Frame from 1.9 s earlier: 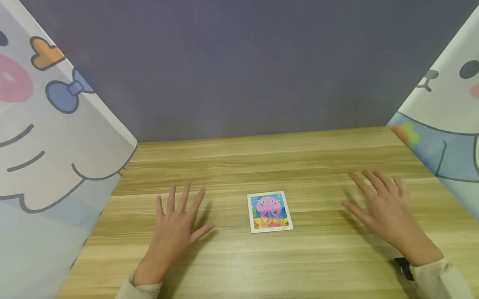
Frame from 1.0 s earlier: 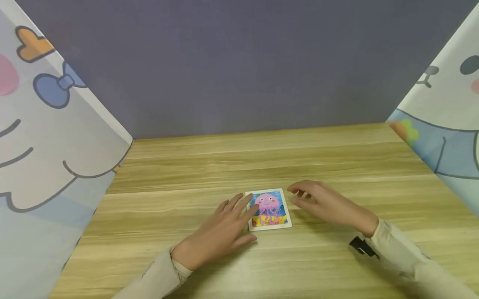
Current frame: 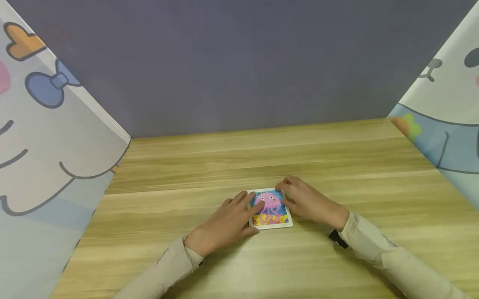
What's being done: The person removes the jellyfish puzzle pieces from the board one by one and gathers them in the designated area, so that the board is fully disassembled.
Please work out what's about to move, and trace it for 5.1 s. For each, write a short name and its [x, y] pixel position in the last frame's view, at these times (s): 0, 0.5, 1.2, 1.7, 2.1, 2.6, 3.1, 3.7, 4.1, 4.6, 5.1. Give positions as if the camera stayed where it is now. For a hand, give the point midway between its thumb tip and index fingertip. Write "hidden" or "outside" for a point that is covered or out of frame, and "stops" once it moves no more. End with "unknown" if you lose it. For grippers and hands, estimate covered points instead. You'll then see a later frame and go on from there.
blue and pink corner puzzle piece: [278, 196] [278, 196] [278, 196] [278, 195] [279, 193] [292, 185] [307, 178] [326, 167] [336, 164] [341, 169] [339, 173]
right hand: [280, 200] [280, 200] [280, 199] [281, 197] [283, 194] [296, 183] [312, 176] [333, 164] [342, 160] [348, 166] [344, 171]

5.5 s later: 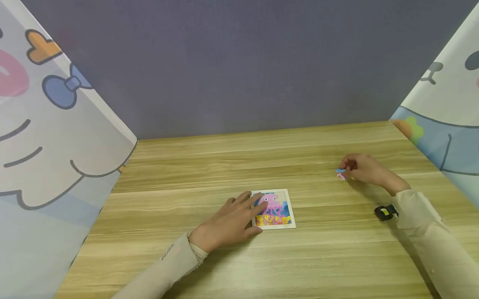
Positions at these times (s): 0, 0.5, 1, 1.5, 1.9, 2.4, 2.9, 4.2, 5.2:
pink puzzle piece with jellyfish eyes: [270, 198] [270, 198] [270, 198] [270, 198] [270, 198] [270, 198] [269, 197] [273, 192] [290, 182]
right hand: [345, 174] [341, 171] [326, 172] [292, 182] [270, 198] [270, 199] [271, 199] [276, 190] [295, 181]

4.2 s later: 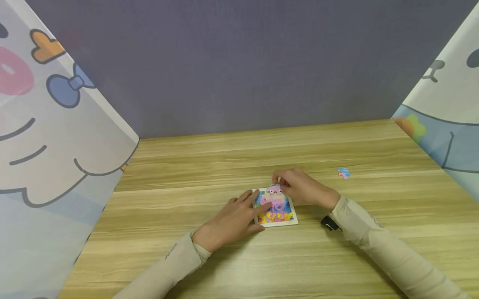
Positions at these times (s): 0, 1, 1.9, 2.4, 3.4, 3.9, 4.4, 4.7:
pink puzzle piece with jellyfish eyes: [275, 190] [292, 180] [323, 167] [325, 172] stops
right hand: [278, 188] [297, 179] [332, 166] [334, 170] [330, 171] [308, 174] [265, 188] [259, 195]

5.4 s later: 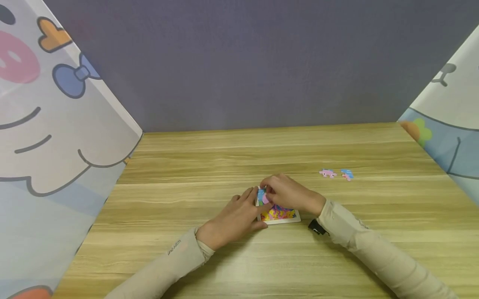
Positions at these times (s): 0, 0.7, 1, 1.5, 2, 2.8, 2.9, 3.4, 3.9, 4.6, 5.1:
mostly blue corner puzzle piece: [263, 195] [264, 195] [264, 195] [266, 190] [278, 176] [300, 162] [302, 163] [309, 167] [311, 172] stops
right hand: [263, 195] [265, 193] [265, 194] [268, 189] [281, 175] [306, 161] [308, 162] [314, 167] [316, 169] [307, 166] [292, 182]

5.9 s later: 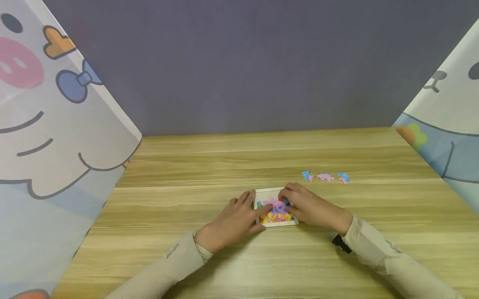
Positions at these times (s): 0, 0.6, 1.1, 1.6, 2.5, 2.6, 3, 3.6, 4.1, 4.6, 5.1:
pink and dark blue edge puzzle piece: [285, 205] [286, 206] [285, 205] [294, 195] [321, 193] [325, 194] [337, 192] [346, 194] [348, 194] stops
right hand: [285, 209] [286, 207] [289, 206] [297, 196] [325, 194] [328, 194] [343, 193] [353, 194] stops

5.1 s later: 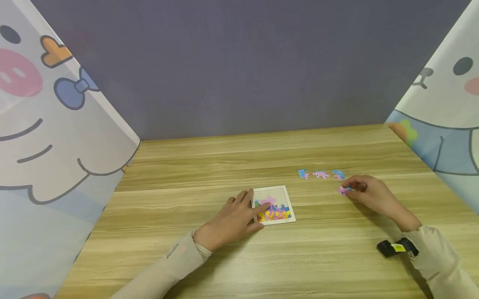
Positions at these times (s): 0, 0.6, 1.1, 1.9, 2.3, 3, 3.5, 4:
pink puzzle piece with tentacles: [272, 203] [272, 203] [272, 203] [272, 203] [270, 202] [272, 201] [272, 202] [272, 194]
right hand: [349, 192] [344, 186] [294, 187] [271, 204] [272, 205] [274, 203] [278, 203] [276, 197]

